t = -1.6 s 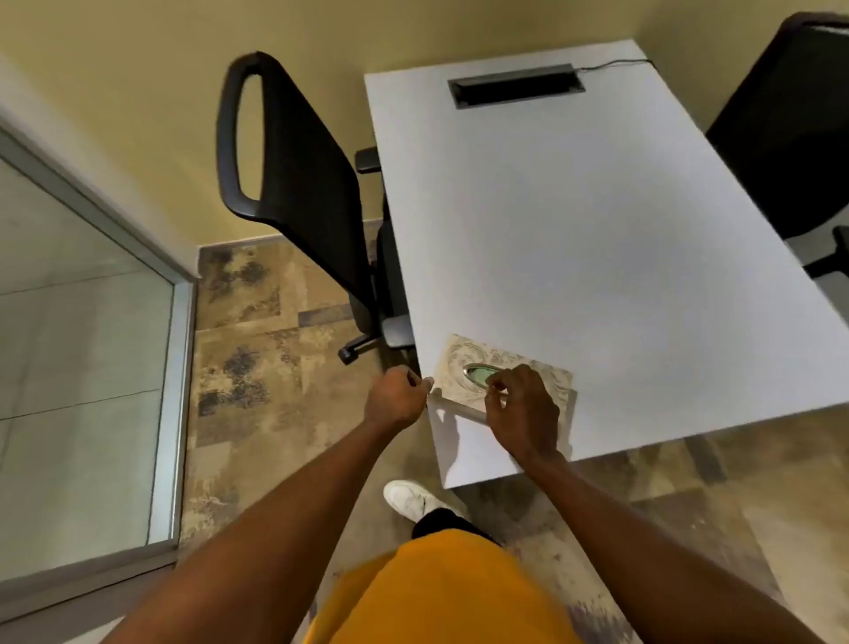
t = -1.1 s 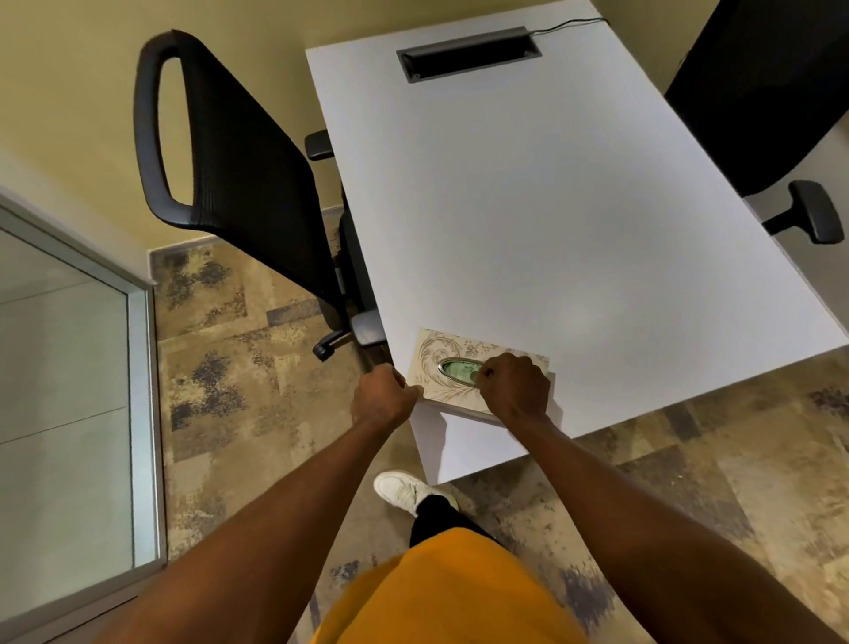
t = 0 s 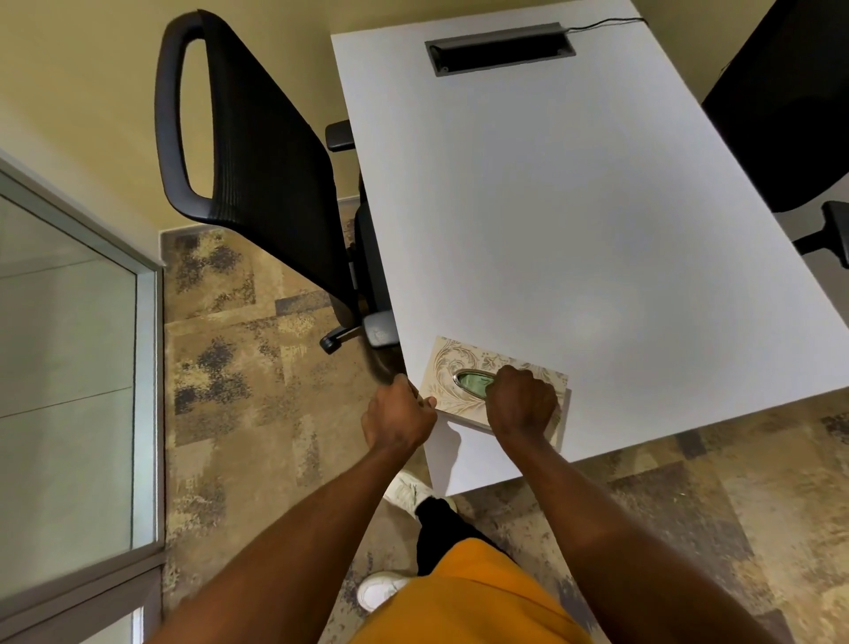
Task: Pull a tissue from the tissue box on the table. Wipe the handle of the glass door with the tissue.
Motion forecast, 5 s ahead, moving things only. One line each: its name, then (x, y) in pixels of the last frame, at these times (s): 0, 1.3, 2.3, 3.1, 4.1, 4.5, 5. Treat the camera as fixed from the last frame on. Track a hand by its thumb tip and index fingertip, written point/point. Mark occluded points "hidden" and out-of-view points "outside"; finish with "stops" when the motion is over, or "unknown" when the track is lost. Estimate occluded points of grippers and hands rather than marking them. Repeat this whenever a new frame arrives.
white paper tissue: hidden (503, 384) (407, 365) (151, 465) outside outside outside
left hand: (431, 399)/(410, 397) (430, 399)/(409, 395) (364, 355)/(416, 381) (149, 479)/(118, 515) outside outside outside
right hand: (504, 390)/(502, 397) (501, 386)/(508, 389) (433, 347)/(455, 362) (180, 420)/(204, 414) outside outside outside

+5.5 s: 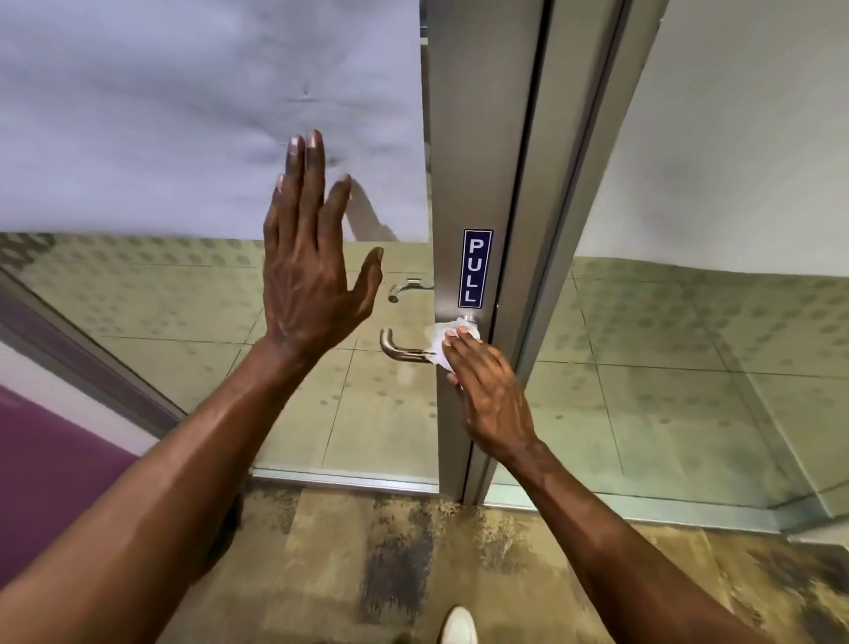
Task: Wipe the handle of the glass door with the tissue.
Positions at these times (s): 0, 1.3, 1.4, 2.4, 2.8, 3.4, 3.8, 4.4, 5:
white paper tissue: (450, 341) (368, 334) (349, 343) (355, 413) (359, 437) (369, 434) (399, 458) (475, 344) (441, 355)
left hand: (366, 237)/(326, 167) (323, 244)/(297, 162) (298, 244)/(282, 176) (358, 415)/(350, 414) (363, 430)/(355, 437) (375, 438)/(387, 427) (395, 448)/(404, 449) (358, 331)/(351, 315) (348, 256)/(305, 183)
right hand: (458, 372)/(451, 340) (339, 344)/(347, 322) (339, 334)/(342, 323) (385, 384)/(369, 376) (370, 424)/(373, 414) (378, 452)/(389, 410) (406, 448)/(403, 436) (489, 352)/(488, 340) (465, 398)/(449, 353)

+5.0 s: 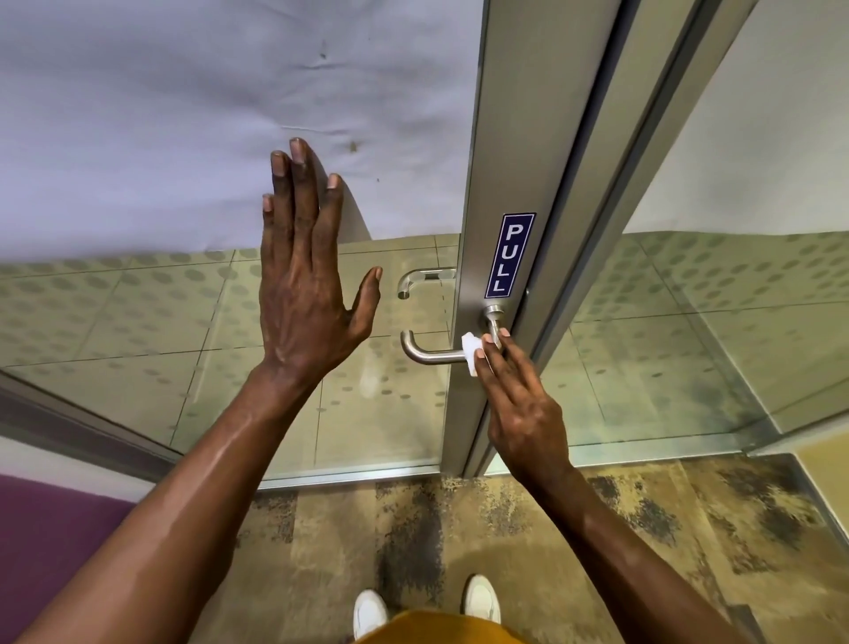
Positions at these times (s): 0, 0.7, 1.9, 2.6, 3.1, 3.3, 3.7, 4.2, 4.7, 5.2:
white paper tissue: (474, 352) (489, 342) (484, 357) (436, 364) (394, 333) (399, 356) (478, 362) (490, 353) (430, 363) (419, 358)
left hand: (366, 258)/(312, 175) (362, 266)/(313, 176) (359, 275)/(311, 177) (357, 272)/(311, 178) (352, 277)/(311, 177) stops
right hand: (503, 394)/(485, 350) (509, 358)/(488, 332) (518, 351)/(486, 329) (467, 368)/(447, 334) (404, 329)/(407, 336) (423, 347)/(408, 348) (505, 348)/(473, 332) (527, 339)/(480, 325) (459, 373)/(447, 347) (415, 348)/(403, 359)

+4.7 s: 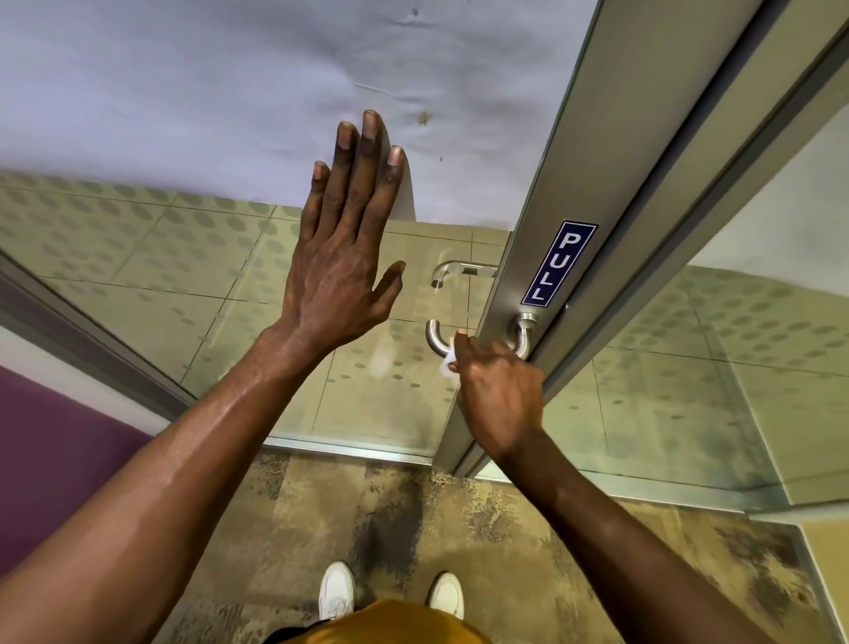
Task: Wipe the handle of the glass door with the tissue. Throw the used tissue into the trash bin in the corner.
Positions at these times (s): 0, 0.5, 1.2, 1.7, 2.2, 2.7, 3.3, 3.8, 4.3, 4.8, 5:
white paper tissue: (451, 359) (441, 351) (427, 341) (492, 366) (519, 350) (437, 358) (411, 330) (340, 355) (249, 450) (192, 512) (166, 538)
left hand: (392, 258)/(372, 146) (392, 262)/(373, 152) (385, 262)/(379, 155) (386, 263)/(376, 154) (386, 264)/(376, 154) (389, 265)/(379, 153) (354, 289)/(380, 192) (328, 359)/(323, 354) (243, 423)/(247, 420) (172, 504)/(175, 504) (146, 524)/(143, 530)
right hand: (479, 375)/(471, 345) (439, 341)/(425, 349) (443, 357)/(436, 325) (519, 366)/(496, 340) (555, 362)/(511, 336) (468, 376)/(445, 330) (429, 340)/(425, 332) (345, 341)/(350, 331) (241, 435)/(250, 414) (184, 502)/(190, 491) (161, 524)/(165, 518)

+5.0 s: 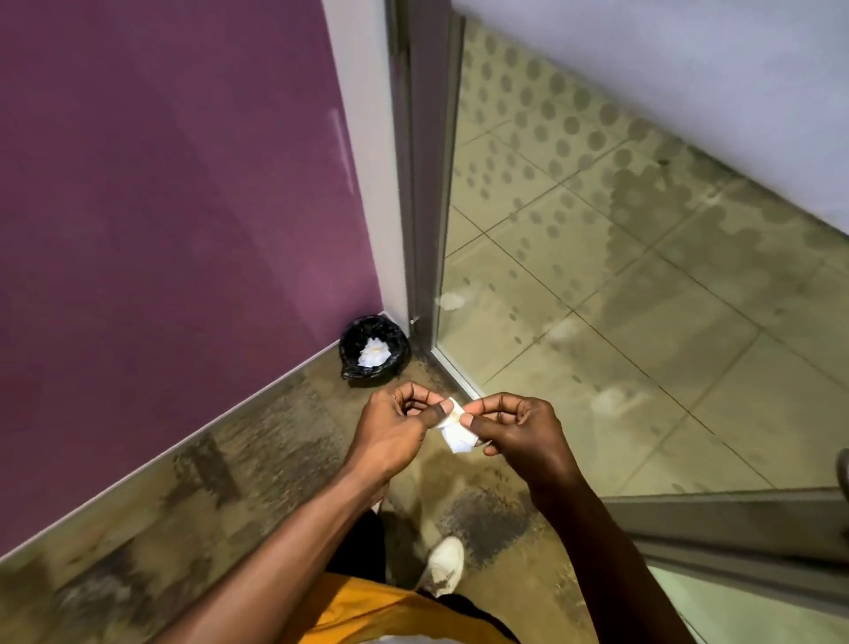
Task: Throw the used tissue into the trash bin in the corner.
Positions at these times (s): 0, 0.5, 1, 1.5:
white paper tissue: (456, 429) (371, 384) (333, 331) (351, 304)
left hand: (445, 405)/(441, 407) (354, 373)/(351, 376) (277, 334)/(264, 336) (293, 339)/(278, 339)
right hand: (465, 419)/(467, 416) (376, 372)/(379, 373) (339, 327)/(342, 326) (361, 302)/(360, 301)

